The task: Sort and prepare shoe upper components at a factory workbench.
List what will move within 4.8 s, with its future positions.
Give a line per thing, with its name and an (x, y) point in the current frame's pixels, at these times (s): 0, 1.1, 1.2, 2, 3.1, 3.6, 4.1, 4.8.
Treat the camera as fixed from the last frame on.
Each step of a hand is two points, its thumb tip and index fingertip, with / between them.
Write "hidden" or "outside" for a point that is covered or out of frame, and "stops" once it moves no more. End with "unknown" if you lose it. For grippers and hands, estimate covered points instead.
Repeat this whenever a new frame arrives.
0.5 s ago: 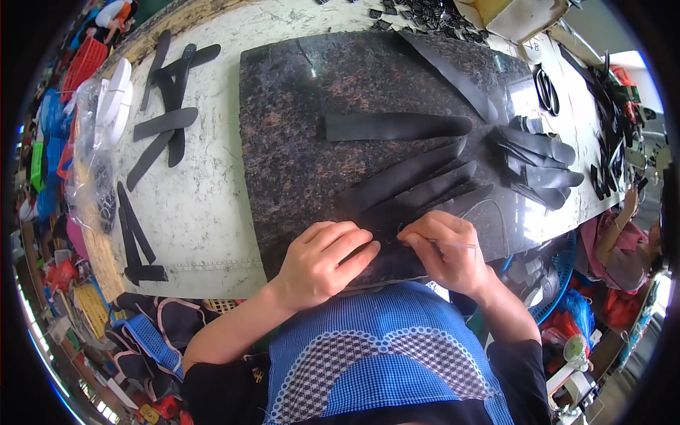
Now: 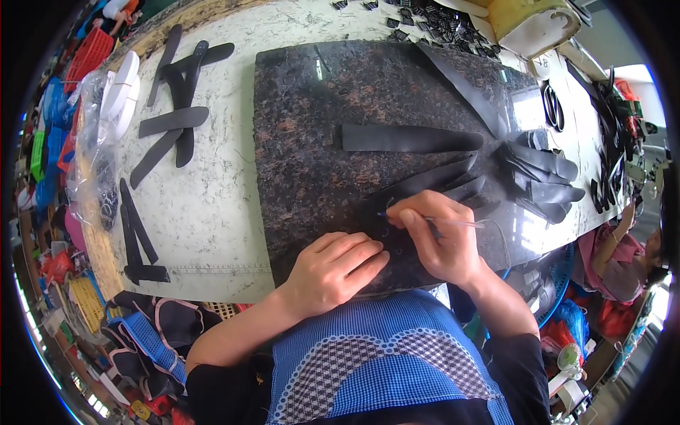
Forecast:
thin silver marking pen: (433, 220) (537, 190) (552, 202) (452, 221) (546, 224) (571, 214) stops
black leather strip: (461, 87) (466, 93) (469, 91) (435, 176) hidden hidden hidden hidden
stack of black leather strips: (542, 181) (542, 181) (542, 181) (542, 181) (547, 185) (545, 182) (547, 197) (598, 159)
left hand: (368, 269)/(383, 256) (408, 52)/(414, 47) (411, 55)/(421, 49) (377, 214)/(378, 199) (501, 189)/(544, 149) (507, 168)/(535, 141) (505, 200)/(537, 162) (570, 161)/(589, 133)
right hand: (398, 220)/(395, 214) (542, 181)/(516, 178) (552, 189)/(527, 184) (440, 215)/(431, 216) (539, 230)/(529, 224) (575, 215)/(563, 211) (568, 211)/(559, 213) (568, 213)/(559, 215)

